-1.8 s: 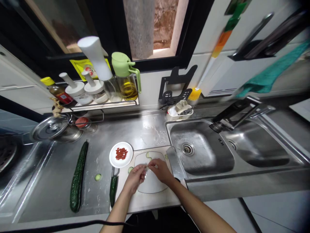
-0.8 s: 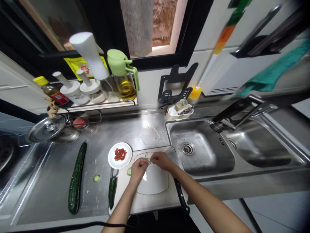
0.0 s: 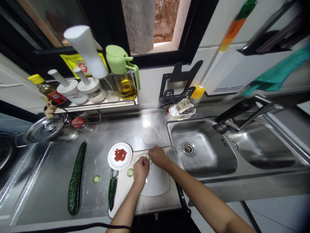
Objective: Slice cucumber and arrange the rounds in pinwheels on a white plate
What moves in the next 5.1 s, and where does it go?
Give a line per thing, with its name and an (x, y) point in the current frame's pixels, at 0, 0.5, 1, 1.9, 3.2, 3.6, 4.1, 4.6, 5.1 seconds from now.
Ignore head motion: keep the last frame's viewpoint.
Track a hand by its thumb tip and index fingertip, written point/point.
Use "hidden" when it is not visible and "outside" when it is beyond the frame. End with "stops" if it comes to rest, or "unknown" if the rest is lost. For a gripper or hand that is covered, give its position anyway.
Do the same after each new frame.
thin cucumber slice: hidden hidden hidden (129, 173) (150, 177) (158, 178) (161, 171) stops
left hand: (146, 160)/(148, 160) (146, 162)/(147, 162) (141, 164)/(142, 162) (127, 174)/(128, 173) (149, 169)/(152, 175) (156, 176)/(157, 172) (158, 172)/(156, 169) (157, 173)/(159, 173) (156, 174)/(159, 173)
right hand: (150, 155)/(150, 156) (151, 156)/(151, 157) (157, 156)/(156, 157) (157, 181)/(155, 183) (154, 179)/(153, 180) (161, 177)/(159, 178) (167, 170)/(165, 169) (165, 167)/(165, 169) (169, 167)/(167, 168)

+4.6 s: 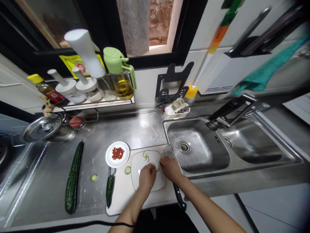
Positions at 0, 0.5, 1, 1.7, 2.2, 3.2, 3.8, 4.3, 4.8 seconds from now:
thin cucumber slice: hidden hidden hidden hidden hidden hidden (128, 170) (128, 172) (150, 176)
left hand: (154, 170)/(156, 169) (153, 170)/(156, 169) (153, 169)/(156, 170) (125, 172)/(124, 167) (125, 173)/(126, 169) (125, 172)/(128, 167) (125, 172)/(127, 172) (126, 175)/(127, 170) (150, 176)/(149, 176)
right hand: (162, 164)/(161, 166) (165, 163)/(163, 164) (165, 173)/(160, 168) (165, 177)/(160, 174) (163, 179)/(158, 177) (161, 179)/(157, 178) (162, 179)/(158, 179) (157, 179)/(152, 176) (154, 178)/(152, 180)

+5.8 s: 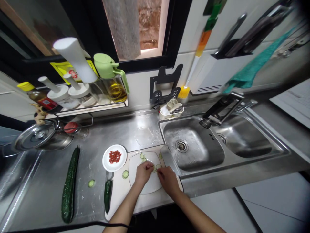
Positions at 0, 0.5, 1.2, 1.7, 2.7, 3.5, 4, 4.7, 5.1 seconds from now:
thin cucumber slice: hidden hidden hidden hidden hidden (126, 174) (126, 174) (142, 179) (146, 178)
left hand: (152, 167)/(153, 166) (153, 165)/(154, 165) (152, 164)/(154, 166) (132, 170)/(133, 167) (122, 175)/(124, 173) (123, 175)/(125, 173) (125, 178)/(126, 176) (141, 172)/(143, 177) (146, 178)/(145, 173)
right hand: (160, 173)/(157, 173) (159, 170)/(158, 172) (159, 171)/(158, 171) (162, 178)/(159, 177) (155, 183)/(154, 185) (155, 183)/(153, 185) (151, 182)/(148, 181) (146, 179)/(145, 182) (150, 181)/(148, 182)

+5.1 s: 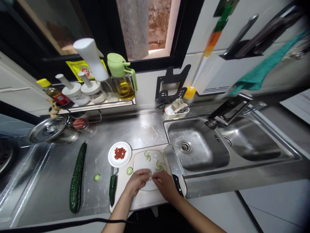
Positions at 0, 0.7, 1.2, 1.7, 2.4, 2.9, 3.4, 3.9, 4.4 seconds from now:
thin cucumber slice: (150, 175) (151, 180) (150, 179) (150, 180) (151, 182) stops
thin cucumber slice: hidden hidden hidden hidden hidden hidden (130, 171) (130, 171) (147, 175)
left hand: (150, 175)/(149, 171) (148, 178)/(150, 179) (147, 178)/(149, 176) (148, 179)/(151, 181) (138, 174)/(140, 171) (127, 173)/(128, 169) (126, 169)/(128, 171) (126, 171)/(129, 172) (145, 174)/(145, 179)
right hand: (155, 178)/(153, 179) (157, 182)/(154, 184) (156, 183)/(153, 185) (157, 187)/(153, 189) (158, 187)/(153, 187) (157, 186)/(153, 187) (157, 187)/(154, 187) (156, 183)/(152, 183) (150, 174)/(148, 173)

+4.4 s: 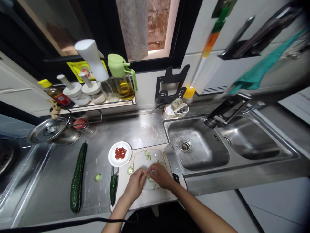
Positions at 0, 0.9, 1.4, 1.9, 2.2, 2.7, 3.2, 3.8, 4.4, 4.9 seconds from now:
thin cucumber slice: (147, 174) (149, 176) (150, 181) stops
thin cucumber slice: hidden hidden hidden hidden hidden hidden hidden (130, 170) (133, 169) (144, 171)
left hand: (146, 173)/(146, 178) (147, 178)/(146, 177) (147, 183)/(149, 183) (147, 183)/(149, 184) (147, 183)/(149, 185) (147, 183)/(150, 184) (134, 175)/(135, 174) (127, 173)/(128, 172) (132, 171)/(131, 172) (142, 170)/(142, 173)
right hand: (151, 174)/(148, 172) (155, 175)/(152, 174) (155, 177)/(153, 179) (154, 176)/(153, 179) (153, 176)/(153, 179) (154, 177)/(154, 179) (155, 177)/(155, 179) (157, 179)/(157, 182) (154, 177)/(152, 177) (148, 171)/(146, 172)

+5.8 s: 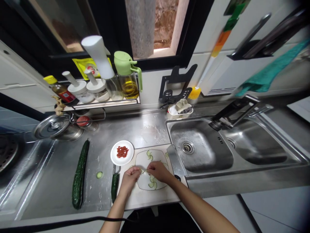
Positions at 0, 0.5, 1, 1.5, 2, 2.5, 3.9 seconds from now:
thin cucumber slice: hidden hidden hidden hidden hidden (132, 169) (140, 171)
left hand: (141, 170)/(141, 170) (136, 171)/(137, 170) (135, 171)/(137, 170) (135, 171)/(137, 169) (135, 171)/(137, 169) (129, 171)/(127, 167) (140, 171)/(139, 172)
right hand: (149, 170)/(148, 173) (146, 165)/(144, 168) (145, 165)/(144, 167) (144, 165)/(144, 168) (146, 170)/(145, 170) (149, 172)/(147, 174) (143, 171)/(142, 173)

